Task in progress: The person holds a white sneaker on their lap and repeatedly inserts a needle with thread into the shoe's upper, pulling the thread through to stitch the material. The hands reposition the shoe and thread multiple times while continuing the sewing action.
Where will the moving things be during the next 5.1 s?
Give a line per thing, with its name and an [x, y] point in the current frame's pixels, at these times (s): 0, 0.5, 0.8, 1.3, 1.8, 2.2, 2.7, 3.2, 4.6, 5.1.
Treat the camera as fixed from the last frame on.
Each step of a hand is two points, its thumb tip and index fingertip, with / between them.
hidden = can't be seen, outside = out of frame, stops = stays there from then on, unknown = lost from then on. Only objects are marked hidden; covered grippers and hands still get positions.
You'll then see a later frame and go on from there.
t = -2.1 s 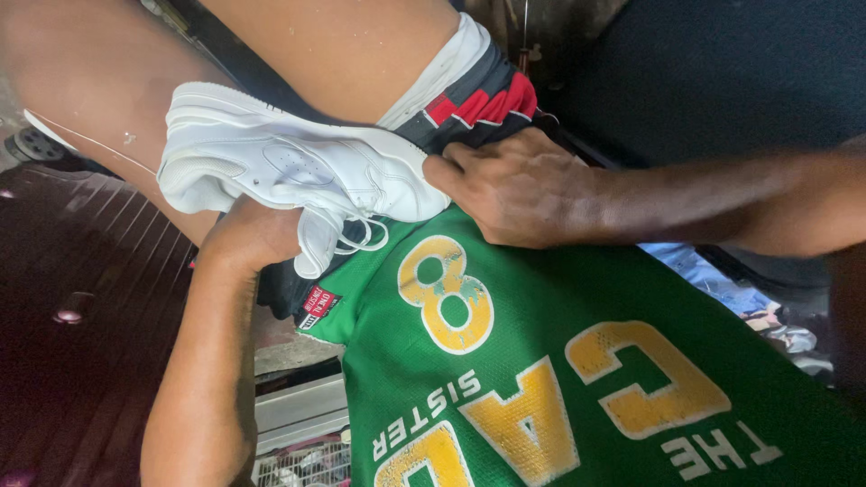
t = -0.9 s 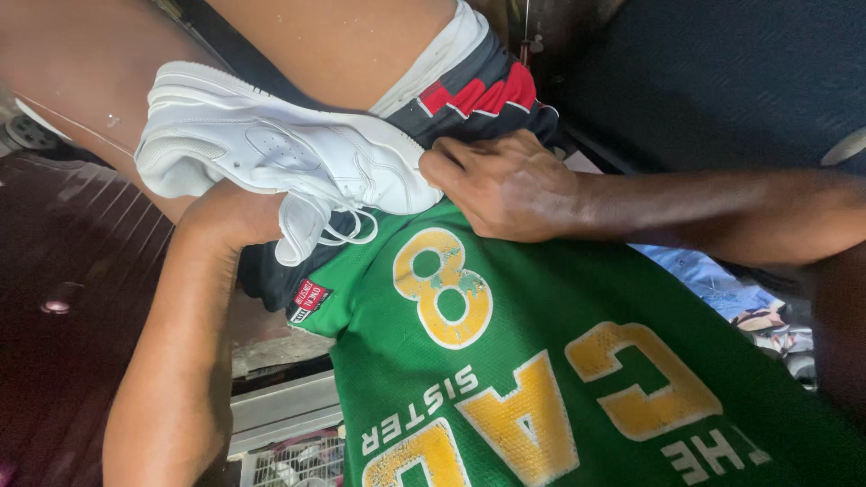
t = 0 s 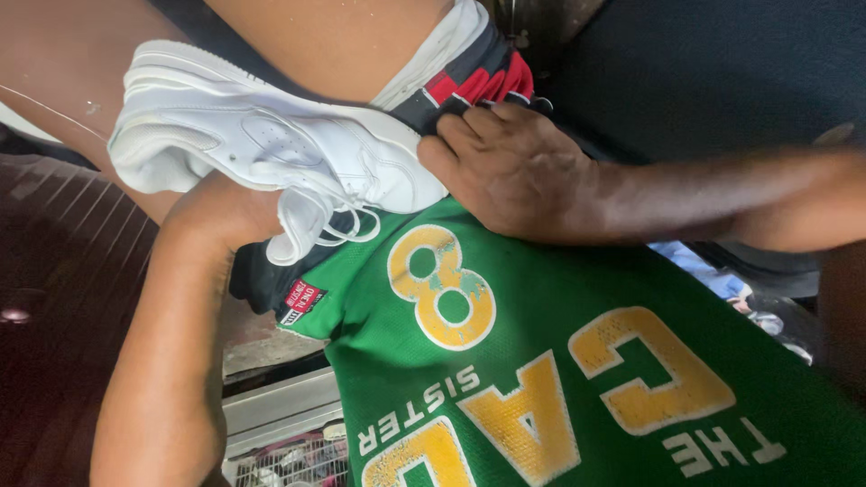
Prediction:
white sneaker: [273, 139] [282, 143] [282, 140] [274, 128] [320, 129] [337, 149] [328, 141] [319, 184] [288, 176] [286, 176]
stitching awl with tan handle: hidden hidden hidden hidden hidden hidden hidden [489, 164] [449, 189] [442, 191]
white sewing thread: [54, 112] [54, 112] [451, 141] [459, 112] [548, 33] [542, 29] [483, 79] [494, 81] stops
right hand: [456, 168]/[458, 157] [445, 180]/[455, 156] [441, 169]/[488, 126] [495, 92]/[556, 50] outside [556, 46]/[535, 12] [509, 89]/[462, 13] [472, 215]/[446, 142] [483, 193]/[445, 179] [481, 199]/[447, 177]

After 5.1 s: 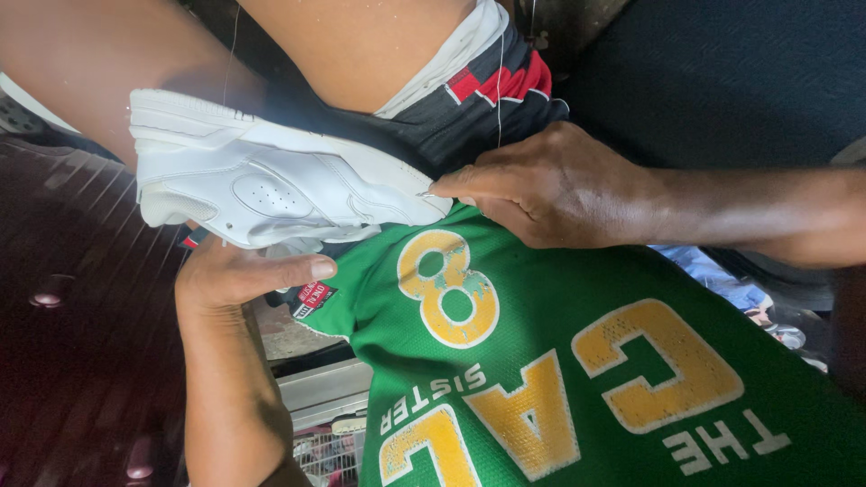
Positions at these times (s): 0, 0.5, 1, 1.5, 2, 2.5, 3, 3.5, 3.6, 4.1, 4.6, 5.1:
white sneaker: [279, 179] [276, 171] [272, 154] [255, 154] [253, 148] [182, 182] [230, 179] [219, 165] [222, 163] [227, 172] [255, 167] [256, 165]
stitching awl with tan handle: [433, 195] [428, 190] hidden hidden hidden [477, 148] stops
white sewing thread: [499, 88] [499, 88] [499, 88] [499, 88] [499, 88] [499, 88] [473, 104] [434, 121] [437, 120] [458, 115] [273, 206] [273, 209]
left hand: [319, 275]/[309, 195] [325, 271]/[320, 190] [344, 231]/[347, 167] [351, 228]/[350, 163] [346, 219]/[344, 161] [217, 243]/[233, 218] [122, 260]/[112, 260] [245, 237]/[159, 233] [262, 224]/[226, 223] [242, 239]/[246, 228] [268, 208]/[273, 201] [284, 216]/[279, 217]
right hand: [476, 202]/[441, 180] [478, 203]/[439, 177] [459, 170]/[462, 165] [437, 183]/[420, 152] [412, 178]/[413, 153] [339, 308]/[250, 241] [349, 269]/[343, 246] [357, 269]/[354, 245] [351, 272]/[352, 250] [355, 252]/[352, 228] [364, 240]/[356, 219] [354, 250]/[359, 234]

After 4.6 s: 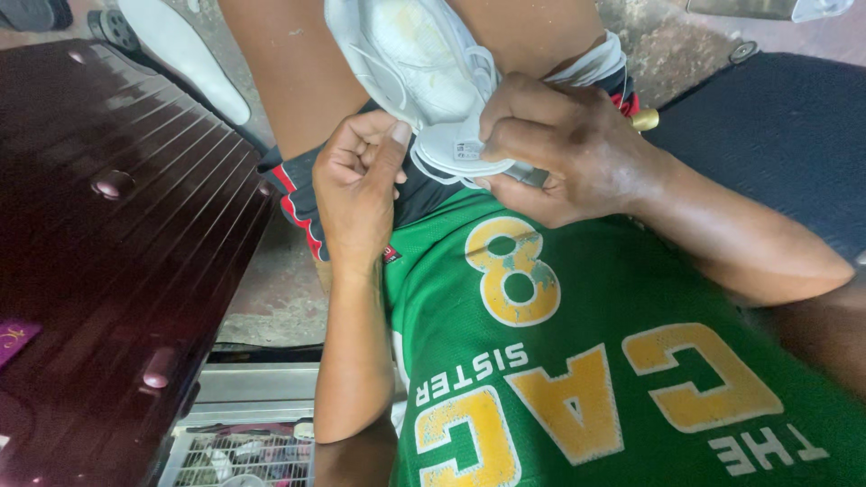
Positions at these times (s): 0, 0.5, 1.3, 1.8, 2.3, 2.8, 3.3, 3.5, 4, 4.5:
white sneaker: [422, 81] [424, 80] [426, 86] [423, 82] [425, 87] [415, 102] [406, 114] [410, 121] [435, 111] [405, 97]
white sewing thread: [406, 129] [407, 130] [623, 88] [653, 73] [635, 99] [400, 175] [424, 189] [433, 240] [624, 122] [598, 91]
left hand: [402, 129]/[403, 127] [408, 143]/[407, 140] [414, 134]/[392, 110] [304, 157]/[309, 159] [408, 144]/[380, 130] [363, 172]/[338, 179] [365, 247]/[349, 241] [244, 291]/[270, 285] [409, 161]/[396, 155] [439, 168]/[447, 143]
right hand: [493, 176]/[503, 151] [481, 183]/[500, 165] [485, 206]/[508, 195] [488, 206]/[510, 196] [490, 231]/[503, 207] [489, 224]/[512, 211] [495, 241]/[518, 218] [494, 239]/[519, 219] [492, 243]/[509, 225] [511, 222]/[494, 169]

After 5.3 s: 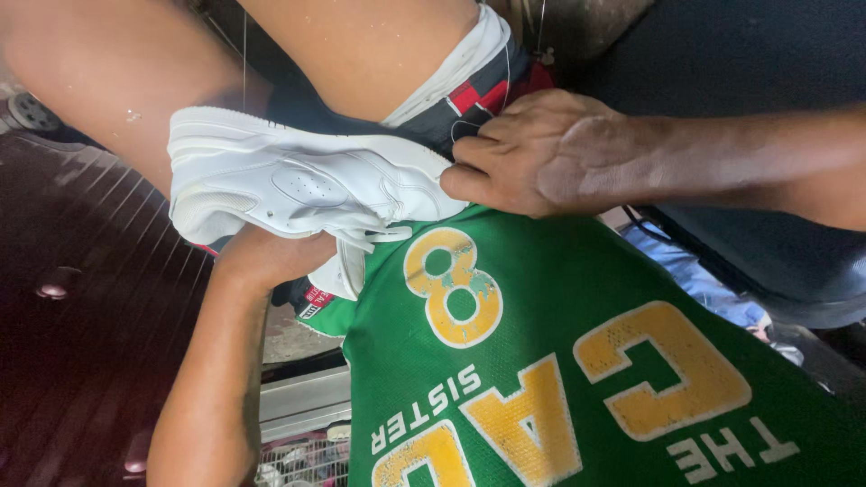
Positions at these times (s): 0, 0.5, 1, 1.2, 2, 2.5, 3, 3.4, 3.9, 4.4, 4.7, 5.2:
white sneaker: [311, 183] [315, 182] [305, 173] [302, 166] [294, 161] [297, 161] [261, 188] [268, 171] [258, 181] [260, 174] [256, 177] [266, 179]
stitching awl with tan handle: hidden hidden [450, 174] hidden hidden hidden hidden hidden [506, 196] hidden hidden hidden
white sewing thread: [467, 124] [467, 124] [467, 124] [460, 137] [470, 143] [475, 147] [470, 180] [455, 190] [455, 219] [413, 215] [433, 136] [437, 104]
left hand: [346, 219]/[352, 203] [345, 216]/[343, 199] [337, 202]/[338, 177] [333, 202]/[337, 188] [335, 202]/[340, 176] [284, 234]/[283, 196] [463, 233]/[444, 192] [443, 196]/[429, 187] [403, 235]/[403, 178] [444, 246]/[387, 123] [446, 246]/[379, 122] [448, 235]/[363, 105]
right hand: [486, 182]/[472, 166] [473, 191]/[475, 177] [464, 192]/[466, 175] [485, 178]/[475, 167] [456, 199]/[492, 158] [501, 131]/[554, 102] [486, 198]/[538, 149] [488, 235]/[504, 182] [489, 234]/[491, 221] [420, 221]/[429, 205] [483, 135]/[472, 112] [496, 200]/[466, 154]

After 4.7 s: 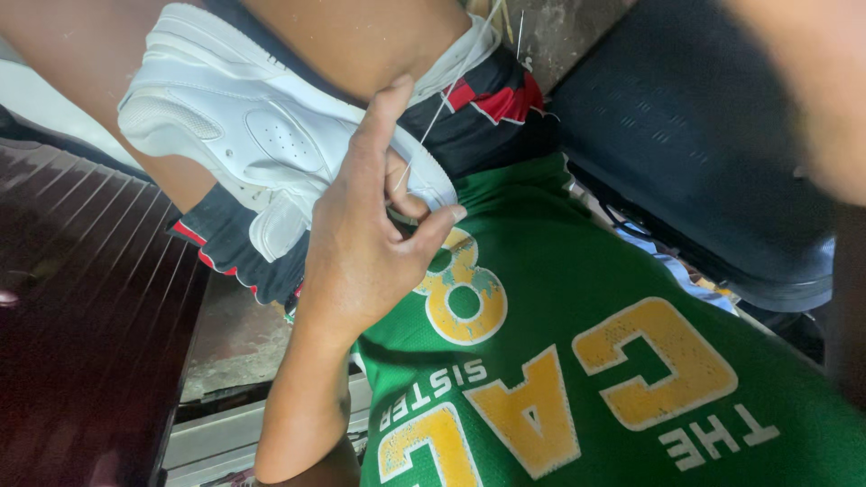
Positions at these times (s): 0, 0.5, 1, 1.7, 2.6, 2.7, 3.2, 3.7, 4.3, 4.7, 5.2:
white sneaker: [264, 129] [278, 124] [299, 135] [303, 131] [302, 145] [307, 150] [303, 146] [300, 145] [295, 137] [296, 134] [310, 142]
stitching awl with tan handle: hidden hidden [507, 154] [475, 162] [490, 144] [492, 142] [501, 132] [504, 81] [449, 123] [410, 140] [396, 107]
white sewing thread: [447, 97] [460, 46] [353, 75] [223, 190] [418, 121] [443, 112] [459, 172] [472, 160] [413, 113] [365, 125] [355, 125]
left hand: [453, 215]/[397, 74] [459, 198]/[388, 43] [217, 219]/[242, 194] [137, 182]/[114, 251] [320, 202]/[297, 173] [319, 204]/[298, 174] [316, 201]/[298, 172] [302, 200]/[304, 171] [324, 179]/[303, 155] [318, 191]/[320, 173] [321, 197]/[319, 184]
right hand: [490, 108]/[481, 84] [501, 175]/[474, 125] [484, 197]/[445, 121] [439, 216]/[419, 135] [512, 174]/[457, 88] [506, 111]/[420, 53] [489, 175]/[496, 172] [495, 132]/[507, 141] [430, 159]/[447, 176] [375, 153]/[408, 155] [363, 126]/[407, 136]

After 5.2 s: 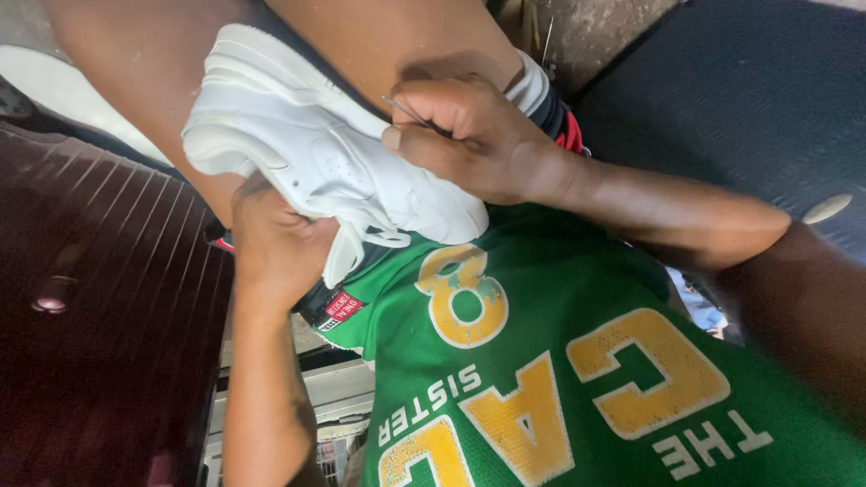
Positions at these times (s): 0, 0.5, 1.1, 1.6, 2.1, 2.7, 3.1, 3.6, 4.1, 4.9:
white sneaker: [329, 149] [316, 142] [320, 153] [316, 152] [319, 141] [302, 131] [300, 126] [305, 137] [310, 152] [330, 140]
stitching awl with tan handle: [417, 119] [440, 157] [464, 198] [458, 192] hidden hidden hidden hidden [540, 127] [540, 127]
white sewing thread: [372, 133] [445, 34] [445, 34] [445, 34] [445, 34] [445, 34] [445, 34] [445, 34] [222, 202] [289, 211]
left hand: [336, 203]/[335, 190] [344, 224]/[342, 184] [343, 231]/[341, 190] [348, 228]/[348, 189] [379, 223]/[379, 196] [394, 220]/[390, 192] [386, 213]/[383, 164] [288, 174]/[292, 180] [137, 225]/[114, 224] [265, 240]/[248, 239]
right hand: [384, 137]/[426, 148] [524, 90]/[490, 78] [504, 197]/[466, 184] [497, 198]/[464, 181] [488, 183]/[491, 176] [474, 201]/[465, 167] [442, 187]/[446, 167] [470, 222]/[432, 155] [400, 263]/[365, 246] [414, 262]/[384, 242]

